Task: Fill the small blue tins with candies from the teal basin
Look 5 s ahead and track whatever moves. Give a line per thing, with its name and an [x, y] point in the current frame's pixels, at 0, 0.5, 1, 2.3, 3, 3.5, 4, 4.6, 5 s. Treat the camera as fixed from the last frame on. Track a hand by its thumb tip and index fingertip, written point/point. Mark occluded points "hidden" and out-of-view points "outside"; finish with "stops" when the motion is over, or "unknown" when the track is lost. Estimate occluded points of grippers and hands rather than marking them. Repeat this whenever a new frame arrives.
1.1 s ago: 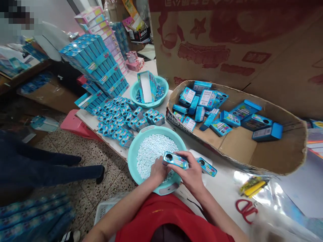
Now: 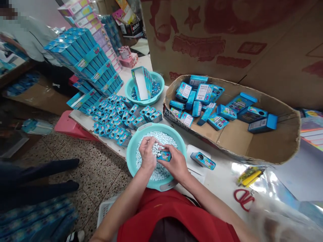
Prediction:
small blue candy tin: [164, 155] [163, 154] [163, 157] [162, 155] [245, 186] [235, 187] stops
small blue candy tin: [203, 160] [203, 160] [203, 160] [203, 160] [203, 160] [204, 161] [186, 159] [162, 157] [181, 162]
left hand: [154, 138]/[154, 141] [153, 138]/[155, 142] [153, 139]/[154, 143] [146, 140]/[148, 144] [169, 163]/[170, 161] [159, 151]/[159, 153] [148, 142]/[151, 152] [143, 136]/[148, 147] [142, 141]/[145, 149]
right hand: [159, 161]/[161, 148] [159, 158]/[162, 146] [159, 160]/[161, 148] [157, 161]/[162, 149] [241, 183]/[249, 181] [210, 166]/[216, 160] unknown

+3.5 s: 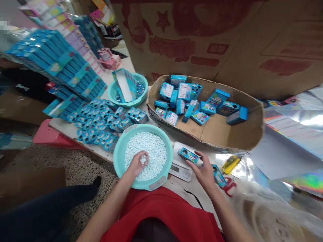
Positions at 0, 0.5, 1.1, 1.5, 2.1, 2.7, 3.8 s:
small blue candy tin: [189, 156] [171, 157] [148, 158] [165, 160] [187, 156] [187, 156] [175, 157]
left hand: [146, 151]/[147, 154] [132, 144]/[136, 154] [124, 139]/[132, 149] [126, 144]/[130, 152] [144, 163]/[146, 162] [143, 163]/[145, 163] [142, 162]/[144, 161]

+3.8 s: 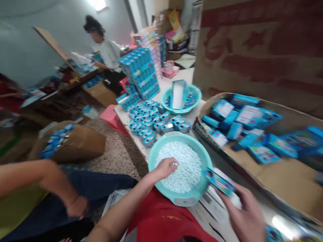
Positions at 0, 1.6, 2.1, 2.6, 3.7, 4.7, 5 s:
small blue candy tin: [275, 235] [275, 235] [275, 235] [275, 235] [275, 235] [237, 184] [203, 170]
small blue candy tin: [219, 182] [152, 140] stops
left hand: [177, 167]/[179, 167] [149, 152]/[147, 141] [159, 149]/[159, 144] [171, 156]/[172, 151] [190, 173]/[191, 164] [185, 156]/[182, 161] [193, 142]/[189, 151]

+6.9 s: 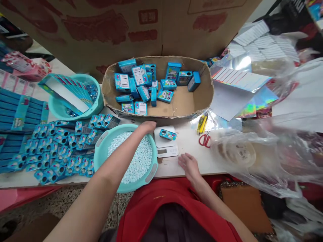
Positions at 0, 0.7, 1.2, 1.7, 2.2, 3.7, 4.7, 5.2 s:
small blue candy tin: [168, 135] [168, 135] [168, 135] [168, 135] [181, 137] [182, 137] [180, 136] [165, 146]
teal basin of white candies: [126, 157] [126, 157] [128, 158] [137, 155] stops
white digital scale: [166, 141] [181, 143] [178, 145] stops
left hand: [152, 129]/[156, 127] [168, 130]/[172, 128] [107, 169]/[98, 162] [111, 160]/[104, 152] [136, 146]/[137, 143] [143, 147]/[143, 144] [160, 136]/[160, 135] [148, 133]/[154, 134]
right hand: [182, 153]/[184, 153] [187, 161]/[189, 159] [149, 148]/[152, 146] [178, 157]/[182, 155] [180, 141]/[186, 136] [200, 154]/[203, 152] [181, 139]/[184, 135] [167, 148]/[165, 142]

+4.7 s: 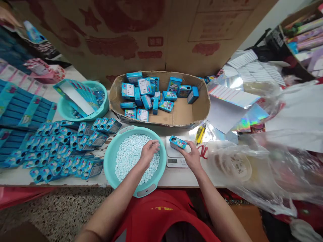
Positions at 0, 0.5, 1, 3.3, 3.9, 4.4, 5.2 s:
small blue candy tin: [178, 143] [163, 151] [178, 144] [98, 141] stops
small blue candy tin: [156, 103] [156, 103] [156, 103] [155, 102] [164, 128] [154, 153] [142, 164]
left hand: [159, 141]/[159, 140] [147, 138]/[153, 139] [150, 142]/[151, 141] [110, 145]/[111, 142] [143, 166]/[136, 160] [140, 158]/[141, 160] [121, 149]/[124, 154]
right hand: [178, 146]/[182, 142] [165, 153]/[163, 147] [177, 149]/[181, 142] [151, 106]/[157, 98] [166, 125]/[168, 119] [163, 137]/[146, 139] [136, 168]/[141, 159]

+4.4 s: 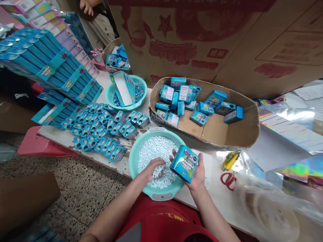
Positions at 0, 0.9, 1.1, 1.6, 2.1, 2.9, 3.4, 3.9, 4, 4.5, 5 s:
small blue candy tin: [185, 163] [168, 170] [166, 171] [165, 169] [163, 173] [169, 163] [186, 171] [177, 163] [177, 164] [165, 167] [169, 169]
left hand: [165, 161]/[164, 163] [158, 149]/[157, 154] [159, 147]/[158, 153] [159, 145]/[159, 151] [155, 148]/[157, 151] [162, 146]/[164, 149] [170, 147]/[169, 146] [165, 168]/[164, 165] [161, 160]/[160, 161] [155, 146]/[156, 149] [160, 145]/[159, 149]
right hand: [200, 150]/[180, 146] [163, 170]/[168, 164] [160, 169]/[164, 164] [160, 168]/[166, 162] [158, 169]/[164, 163] [164, 165]/[168, 160] [183, 173]/[189, 167] [174, 164]/[179, 159] [173, 163]/[178, 158] [162, 168]/[164, 163] [165, 168]/[168, 163]

